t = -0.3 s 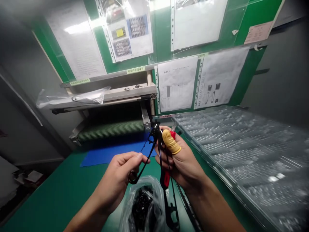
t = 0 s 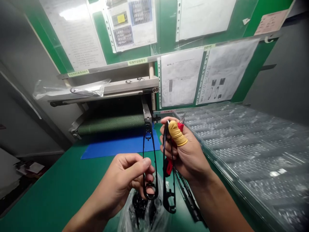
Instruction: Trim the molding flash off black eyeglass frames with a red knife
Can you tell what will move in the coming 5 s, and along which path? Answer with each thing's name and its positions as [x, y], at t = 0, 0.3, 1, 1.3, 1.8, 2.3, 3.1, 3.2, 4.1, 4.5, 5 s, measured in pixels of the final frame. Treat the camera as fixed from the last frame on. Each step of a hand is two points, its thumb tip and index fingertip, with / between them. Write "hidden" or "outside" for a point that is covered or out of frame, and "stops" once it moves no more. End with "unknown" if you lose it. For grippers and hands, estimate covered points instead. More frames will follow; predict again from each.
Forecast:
red trimming knife: [174, 148] [165, 148] [161, 138] [164, 137] [166, 137] [165, 148] [165, 147] [165, 146] [171, 151] [171, 151] [172, 133]
black eyeglass frame: [169, 168] [165, 174] [166, 176] [168, 175] [168, 174] [168, 174] [167, 173] [167, 172] [151, 155] [155, 152] [162, 145]
black eyeglass frame: [150, 161] [154, 176] [155, 177] [156, 177] [157, 177] [157, 176] [157, 176] [157, 175] [146, 157] [148, 153] [117, 72]
left hand: [152, 158]/[152, 174] [158, 165]/[161, 188] [162, 164]/[168, 187] [163, 163]/[166, 188] [166, 163]/[168, 190] [165, 162]/[165, 189] [163, 162]/[165, 188] [164, 162]/[164, 187] [152, 150]/[147, 165] [154, 147]/[149, 163] [119, 78]/[115, 88]
right hand: [168, 121]/[164, 122] [156, 126]/[151, 129] [150, 130]/[147, 133] [153, 127]/[149, 130] [153, 128]/[150, 130] [152, 129]/[150, 131] [152, 129]/[150, 130] [153, 129]/[149, 130] [159, 123]/[155, 124] [155, 127]/[156, 130] [162, 129]/[167, 135]

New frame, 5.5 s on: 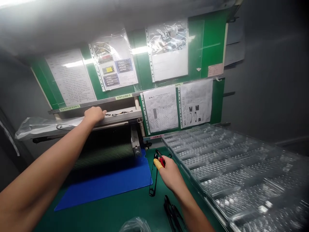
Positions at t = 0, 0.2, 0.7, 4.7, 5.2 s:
red trimming knife: [162, 162] [161, 160] [173, 168] [111, 226] [111, 228]
black eyeglass frame: [154, 174] [151, 172] [162, 145] [127, 202] [127, 202]
left hand: [106, 110]/[101, 111] [120, 121]/[117, 129] [160, 164]/[154, 175] unknown
right hand: [153, 159]/[160, 166] [152, 158]/[159, 164] [163, 147]/[165, 143] [93, 205]/[108, 217] [97, 199]/[110, 213]

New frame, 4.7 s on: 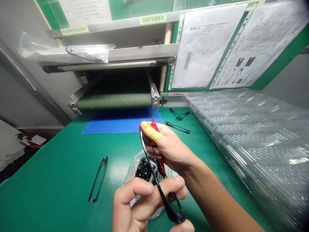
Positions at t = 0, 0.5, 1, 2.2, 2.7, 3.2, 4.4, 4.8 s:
red trimming knife: [157, 143] [158, 144] [185, 134] [231, 92] [231, 91] [257, 105] [201, 105] [197, 107]
black eyeglass frame: hidden hidden hidden [121, 48] [123, 46] [180, 100] [194, 156] [190, 154]
black eyeglass frame: [159, 175] [160, 169] [189, 136] [216, 108] [217, 105] [260, 123] [202, 154] [198, 152]
right hand: [138, 123]/[149, 138] [141, 120]/[151, 135] [180, 92]/[177, 114] [234, 67]/[206, 103] [239, 65]/[206, 104] [299, 47]/[230, 98] [190, 89]/[187, 115] [183, 93]/[181, 114]

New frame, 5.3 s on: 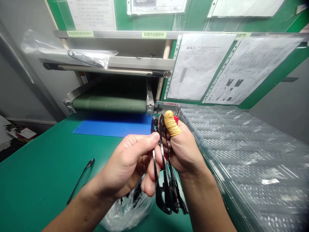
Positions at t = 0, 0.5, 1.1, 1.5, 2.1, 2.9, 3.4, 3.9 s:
red trimming knife: [175, 122] [176, 122] [174, 123] [168, 138] [165, 138] [163, 138] [162, 138] [180, 136]
black eyeglass frame: [159, 166] [160, 165] [158, 164] [153, 157] [151, 155] [151, 155] [152, 156] [142, 137]
black eyeglass frame: [169, 164] [170, 163] [169, 162] [162, 157] [161, 154] [159, 154] [160, 154] [174, 146]
left hand: [157, 133]/[163, 164] [159, 134]/[164, 166] [159, 134]/[163, 167] [157, 134]/[156, 161] [156, 133]/[155, 157] [153, 133]/[154, 156] [154, 133]/[155, 157] [145, 114]/[142, 137]
right hand: [164, 112]/[165, 129] [164, 110]/[165, 127] [163, 111]/[163, 127] [162, 114]/[164, 127] [159, 114]/[162, 126] [155, 114]/[158, 127] [154, 115]/[158, 126] [177, 105]/[174, 122]

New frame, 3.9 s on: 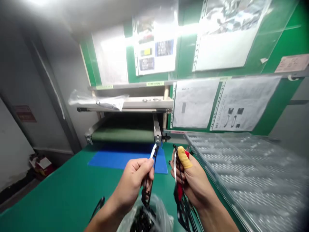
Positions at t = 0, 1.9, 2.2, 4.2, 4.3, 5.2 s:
red trimming knife: [183, 175] hidden outside outside outside outside
black eyeglass frame: [179, 186] outside outside outside outside outside
left hand: [151, 154]/[149, 175] outside outside unknown

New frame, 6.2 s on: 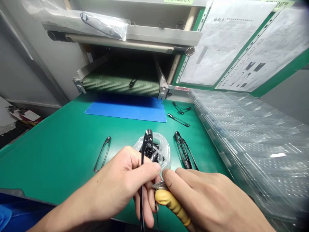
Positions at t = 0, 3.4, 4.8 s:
red trimming knife: [163, 186] [184, 166] [239, 170]
black eyeglass frame: [146, 180] [148, 185] [199, 144]
right hand: [175, 189]/[172, 197] [165, 152]/[166, 161] [221, 156]/[217, 156]

